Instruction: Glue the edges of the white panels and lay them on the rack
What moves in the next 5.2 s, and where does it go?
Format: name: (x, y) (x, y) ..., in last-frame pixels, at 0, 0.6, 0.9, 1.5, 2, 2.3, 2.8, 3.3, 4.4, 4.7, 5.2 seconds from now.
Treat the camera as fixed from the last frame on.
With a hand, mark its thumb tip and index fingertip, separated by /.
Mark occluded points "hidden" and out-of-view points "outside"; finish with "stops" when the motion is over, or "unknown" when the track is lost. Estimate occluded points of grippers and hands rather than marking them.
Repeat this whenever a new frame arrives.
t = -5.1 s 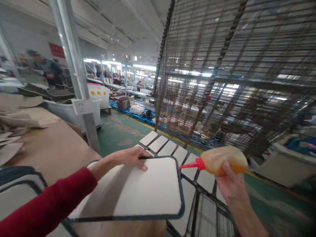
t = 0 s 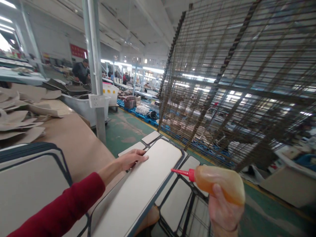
glue squeeze bottle with red nozzle: (218, 182) (213, 183) (213, 185) (214, 188) (215, 192) (213, 196) (209, 201) (209, 185) (241, 166) (239, 171) (240, 179)
white panel with dark blue trim: (139, 188) (138, 190) (139, 191) (146, 185) (150, 179) (151, 176) (149, 169) (141, 170) (133, 203) (131, 209) (129, 213)
left hand: (150, 160)/(153, 159) (151, 157)/(152, 158) (153, 156)/(151, 157) (156, 151)/(153, 151) (158, 148)/(154, 148) (158, 147)/(154, 147) (155, 143)/(152, 143) (152, 141)/(148, 142) (154, 180)/(161, 172) (156, 181)/(162, 175) (154, 183)/(159, 177)
right hand: (212, 181)/(226, 177) (207, 183)/(216, 178) (205, 185)/(212, 184) (206, 190)/(210, 185) (204, 197)/(214, 187) (201, 203)/(211, 198) (202, 206)/(214, 204) (220, 187)/(211, 179) (245, 170)/(242, 157) (243, 173)/(239, 158) (244, 183)/(238, 156)

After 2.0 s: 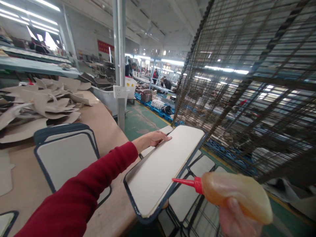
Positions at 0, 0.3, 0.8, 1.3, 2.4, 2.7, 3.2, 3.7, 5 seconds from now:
glue squeeze bottle with red nozzle: (234, 194) (231, 197) (225, 201) (227, 186) (276, 172) (272, 177) (272, 186) (269, 190) (263, 186)
white panel with dark blue trim: (164, 167) (165, 165) (163, 159) (156, 158) (150, 183) (149, 187) (147, 189) (143, 186) (139, 177)
left hand: (174, 140)/(170, 140) (174, 139)/(170, 139) (171, 135)/(167, 135) (168, 132)/(164, 134) (171, 168)/(177, 162) (173, 169)/(178, 165) (171, 169)/(175, 166) (166, 165)/(172, 163) (156, 153)/(164, 147)
right hand: (220, 195)/(233, 188) (216, 200)/(228, 199) (215, 204)/(231, 205) (241, 190)/(230, 180) (282, 176)/(278, 162) (279, 180)/(273, 163) (279, 190)/(272, 161) (276, 196)/(270, 163) (259, 187)/(271, 176)

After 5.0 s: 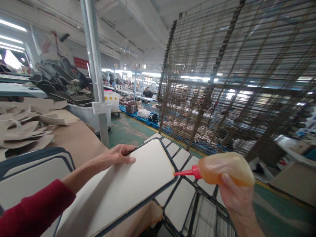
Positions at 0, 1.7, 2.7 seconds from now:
glue squeeze bottle with red nozzle: (224, 170) hidden (200, 173)
white panel with dark blue trim: (121, 190) (149, 179) (158, 182)
left hand: (136, 161)/(146, 155) (152, 157)/(154, 153) (163, 160)/(168, 155)

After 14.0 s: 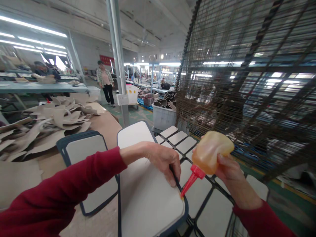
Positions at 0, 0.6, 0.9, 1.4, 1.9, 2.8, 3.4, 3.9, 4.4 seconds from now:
glue squeeze bottle with red nozzle: (211, 153) (226, 158) (228, 161) (218, 154) (214, 154) (216, 161) (219, 160) (210, 152) (202, 152)
white panel with dark blue trim: (147, 186) (138, 180) (137, 177) (136, 175) (134, 170) (133, 166) (133, 172) (138, 175) (137, 180)
left hand: (174, 189)/(179, 194) (168, 172)/(166, 169) (166, 160)/(159, 161) (162, 151)/(156, 153) (162, 147)/(157, 150) (156, 141)/(151, 146) (152, 138)/(149, 142) (150, 141)/(146, 143) (147, 141)/(144, 144)
right hand: (218, 153)/(206, 141) (225, 160)/(227, 147) (225, 161)/(228, 154) (214, 155)/(222, 151) (212, 155)/(218, 144) (212, 161)/(220, 151) (214, 158)/(222, 156) (207, 150)/(216, 149) (200, 150)/(208, 143)

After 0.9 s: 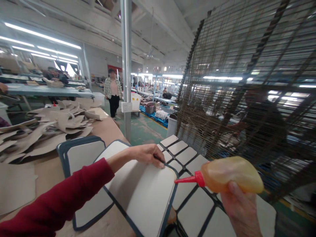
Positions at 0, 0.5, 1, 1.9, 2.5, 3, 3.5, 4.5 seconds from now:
glue squeeze bottle with red nozzle: (230, 175) (221, 167) (216, 167) (218, 175) (221, 174) (212, 165) (204, 164) (198, 169)
white panel with dark blue trim: (138, 188) (136, 185) (135, 179) (133, 176) (133, 182) (138, 186) (135, 191) (131, 199)
left hand: (168, 171)/(160, 172) (164, 161)/(157, 163) (164, 157)/(158, 160) (157, 150)/(153, 155) (154, 147)/(150, 151) (152, 150)/(147, 152) (149, 150)/(145, 153) (149, 148)/(146, 151)
right hand: (227, 175)/(230, 168) (216, 168)/(224, 164) (214, 168)/(220, 157) (215, 175)/(222, 164) (216, 171)/(224, 170) (209, 163)/(218, 162) (202, 162)/(210, 156) (195, 168)/(201, 164)

